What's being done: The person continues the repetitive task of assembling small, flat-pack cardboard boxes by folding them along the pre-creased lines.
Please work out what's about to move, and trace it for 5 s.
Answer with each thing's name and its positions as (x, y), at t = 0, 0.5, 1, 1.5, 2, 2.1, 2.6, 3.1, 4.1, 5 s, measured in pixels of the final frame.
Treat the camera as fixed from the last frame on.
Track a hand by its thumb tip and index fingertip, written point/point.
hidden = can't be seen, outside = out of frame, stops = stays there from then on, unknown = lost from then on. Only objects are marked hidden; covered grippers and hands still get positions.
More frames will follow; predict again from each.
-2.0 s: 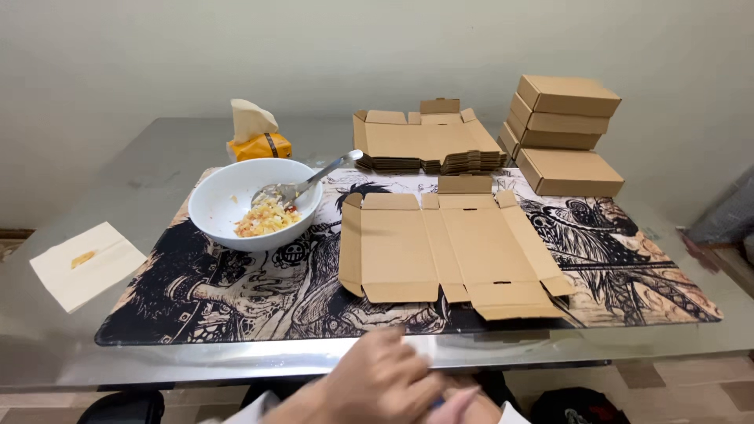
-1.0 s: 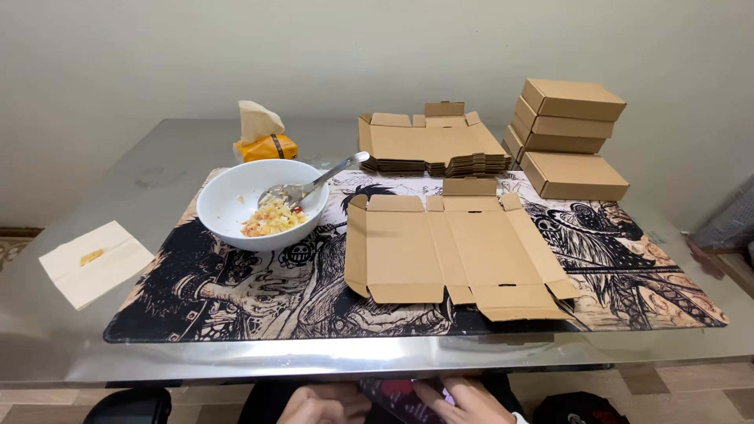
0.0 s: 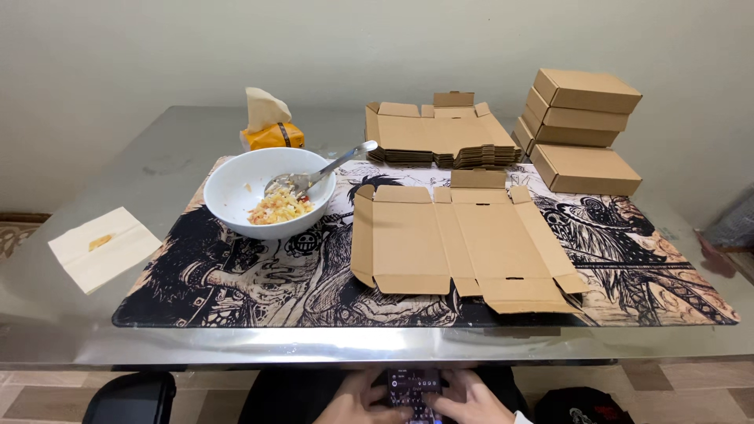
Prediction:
right hand: (423, 396)/(417, 362) (419, 415)/(416, 363) (414, 406)/(409, 362) (416, 387)/(408, 361) (421, 394)/(415, 362) (421, 399)/(416, 359) (430, 404)/(417, 372) (421, 401)/(414, 368) (428, 400)/(418, 367) (420, 416)/(417, 371)

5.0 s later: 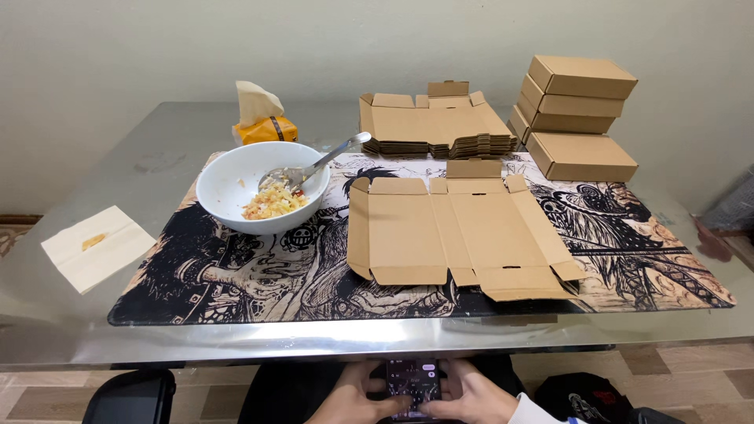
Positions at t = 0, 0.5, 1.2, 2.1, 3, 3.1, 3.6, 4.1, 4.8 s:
smartphone: (413, 391) (414, 390) (415, 390) (420, 396) (383, 402) (385, 402) (389, 400) (395, 399) (400, 390)
right hand: (421, 407)/(417, 362) (422, 392)/(413, 356) (417, 414)/(413, 359) (420, 359)/(403, 366) (403, 407)/(375, 394) (400, 415)/(371, 400) (405, 405)/(390, 383) (438, 413)/(410, 365) (458, 406)/(427, 354)

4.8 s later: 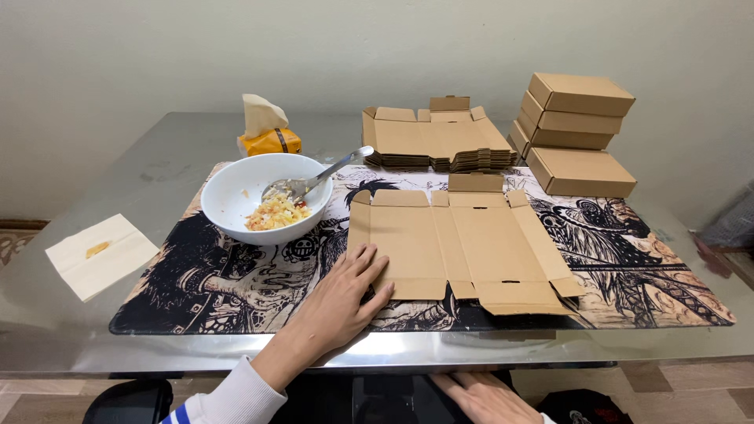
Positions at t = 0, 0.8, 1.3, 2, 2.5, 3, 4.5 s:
flat cardboard box blank: (454, 246) (452, 245) (451, 244) (452, 245) (445, 241) (435, 235) (434, 238)
left hand: (392, 289)/(387, 260) (393, 291)/(387, 257) (395, 288)/(389, 259) (393, 289)/(387, 260) (384, 285)/(376, 253) (368, 271)/(363, 261) (377, 279)/(365, 262)
right hand: (456, 419)/(426, 366) (581, 315)/(587, 297) unknown

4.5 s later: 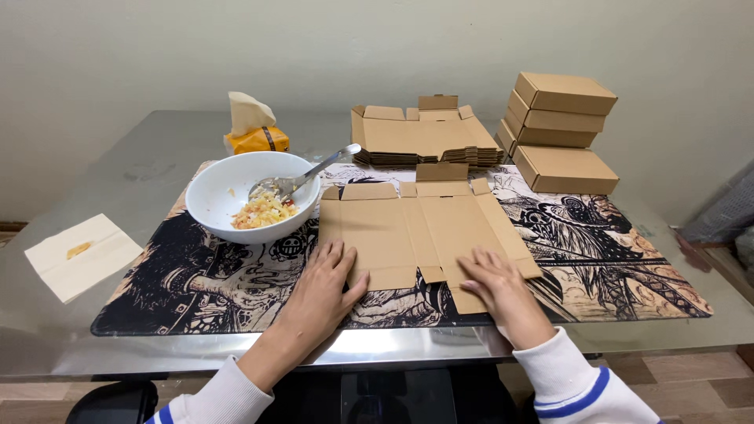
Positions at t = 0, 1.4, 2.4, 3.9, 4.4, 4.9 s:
flat cardboard box blank: (423, 236) (437, 245) (441, 244) (439, 243) stops
left hand: (366, 277)/(355, 260) (413, 334)/(410, 273) (412, 328)/(409, 269) (392, 218)/(373, 204) (391, 216)/(371, 199) (409, 217)/(371, 200)
right hand: (464, 289)/(458, 257) (432, 296)/(419, 267) (430, 299)/(415, 271) (443, 273)/(436, 274) (420, 225)/(415, 206) (421, 220)/(417, 210)

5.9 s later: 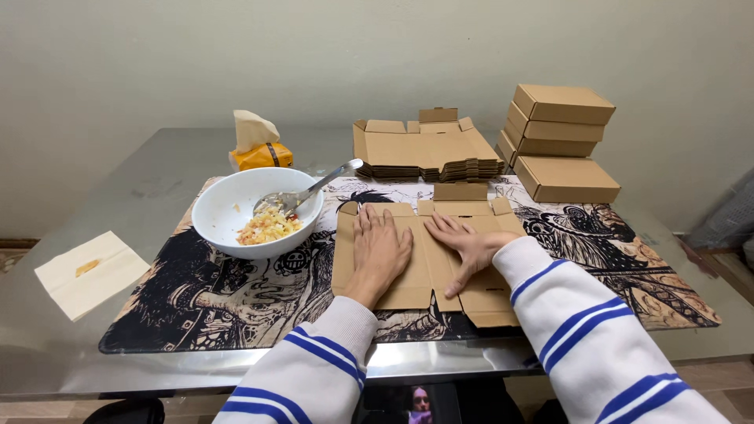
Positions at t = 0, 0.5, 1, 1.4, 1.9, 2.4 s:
left hand: (409, 231)/(385, 213) (408, 233)/(389, 215) (394, 226)/(379, 232) (398, 229)/(383, 238) (400, 234)/(391, 216) (426, 235)/(398, 217)
right hand: (443, 300)/(427, 221) (457, 294)/(429, 219) (469, 292)/(428, 222) (423, 227)/(419, 215) (433, 225)/(428, 218) (435, 224)/(445, 218)

